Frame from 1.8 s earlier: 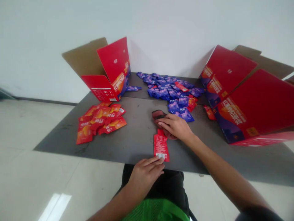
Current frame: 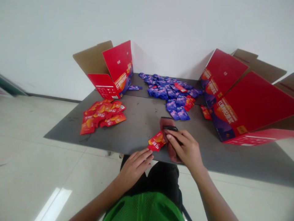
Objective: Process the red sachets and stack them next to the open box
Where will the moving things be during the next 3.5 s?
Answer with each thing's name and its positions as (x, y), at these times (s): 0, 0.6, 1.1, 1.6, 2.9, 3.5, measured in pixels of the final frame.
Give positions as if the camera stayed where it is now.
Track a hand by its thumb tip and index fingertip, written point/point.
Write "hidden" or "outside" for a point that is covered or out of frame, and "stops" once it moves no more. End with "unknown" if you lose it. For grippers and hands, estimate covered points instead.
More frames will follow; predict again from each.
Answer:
reddish-brown cloth pad with black trim: (169, 134) (158, 124) (169, 122) (165, 123) (169, 122) (164, 124)
right hand: (169, 138)/(166, 132) (158, 132)/(156, 127) (166, 125)/(165, 122) (163, 125)/(163, 123) (166, 124)/(165, 121) (164, 126)/(163, 123)

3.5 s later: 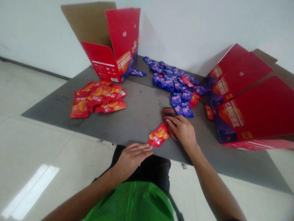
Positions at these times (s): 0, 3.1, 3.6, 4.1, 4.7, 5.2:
reddish-brown cloth pad with black trim: (169, 118) hidden hidden (191, 140) (189, 144) (189, 143)
red sachet: (159, 135) (99, 91) (97, 92) stops
red sachet: (209, 112) (209, 112) (209, 112) (209, 112) (211, 112) (197, 116)
left hand: (148, 156)/(154, 154) (104, 101)/(97, 91) (101, 101)/(97, 94) (170, 132)/(169, 135) (217, 121)/(213, 116) unknown

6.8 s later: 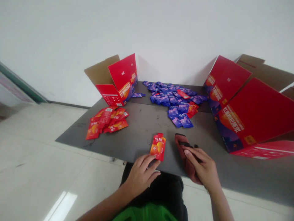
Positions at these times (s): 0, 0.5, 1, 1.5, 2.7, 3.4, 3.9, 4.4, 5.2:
reddish-brown cloth pad with black trim: (184, 151) (153, 140) (157, 126) (156, 121) (151, 125) (144, 144) (150, 127) (153, 120) (169, 123)
red sachet: (158, 147) (153, 153) (156, 147) (154, 145) (154, 145) (153, 137) (154, 147) (154, 145) (152, 144)
left hand: (159, 172)/(160, 161) (155, 172)/(158, 166) (156, 170)/(157, 163) (155, 169)/(157, 163) (154, 169)/(156, 163) (154, 168)/(156, 164) (154, 169)/(156, 164) (154, 169)/(156, 163) (153, 160)/(154, 155)
right hand: (186, 153)/(184, 148) (158, 149)/(154, 144) (158, 135)/(155, 130) (155, 127)/(153, 125) (153, 133)/(150, 131) (148, 151)/(145, 148) (151, 136)/(149, 133) (153, 127)/(151, 125) (168, 125)/(166, 120)

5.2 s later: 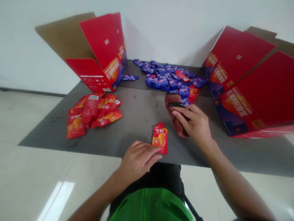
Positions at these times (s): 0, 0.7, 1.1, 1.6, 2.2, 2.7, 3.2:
reddish-brown cloth pad with black trim: (176, 111) (201, 141) (200, 141) (181, 126) (161, 110) (161, 108) (155, 119)
red sachet: (160, 139) (158, 138) (164, 134) (162, 134) (161, 137) stops
left hand: (160, 156)/(161, 150) (166, 127)/(166, 120) (163, 148)/(164, 148) (164, 167)/(167, 157) (161, 165)/(166, 160) stops
right hand: (176, 114)/(172, 108) (201, 143)/(199, 135) (201, 143)/(198, 135) (183, 133)/(177, 125) (161, 120)/(157, 115) (161, 116)/(158, 113) (157, 126)/(154, 123)

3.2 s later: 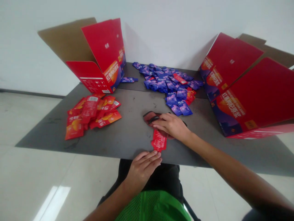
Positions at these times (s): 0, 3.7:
reddish-brown cloth pad with black trim: (153, 120) (191, 134)
red sachet: (159, 139) (123, 104)
left hand: (159, 164)/(163, 161) (107, 113)/(105, 113)
right hand: (155, 127)/(153, 124) (193, 140)/(189, 133)

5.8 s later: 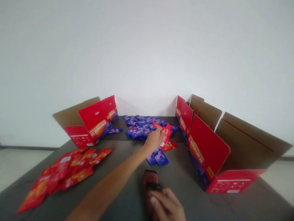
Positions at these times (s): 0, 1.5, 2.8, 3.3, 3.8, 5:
reddish-brown cloth pad with black trim: hidden (142, 184) (101, 203) (104, 192) (106, 191) (112, 188)
red sachet: (165, 135) (120, 200) (125, 183) (111, 215) (112, 212) (116, 214)
left hand: (163, 132)/(163, 133) outside outside stops

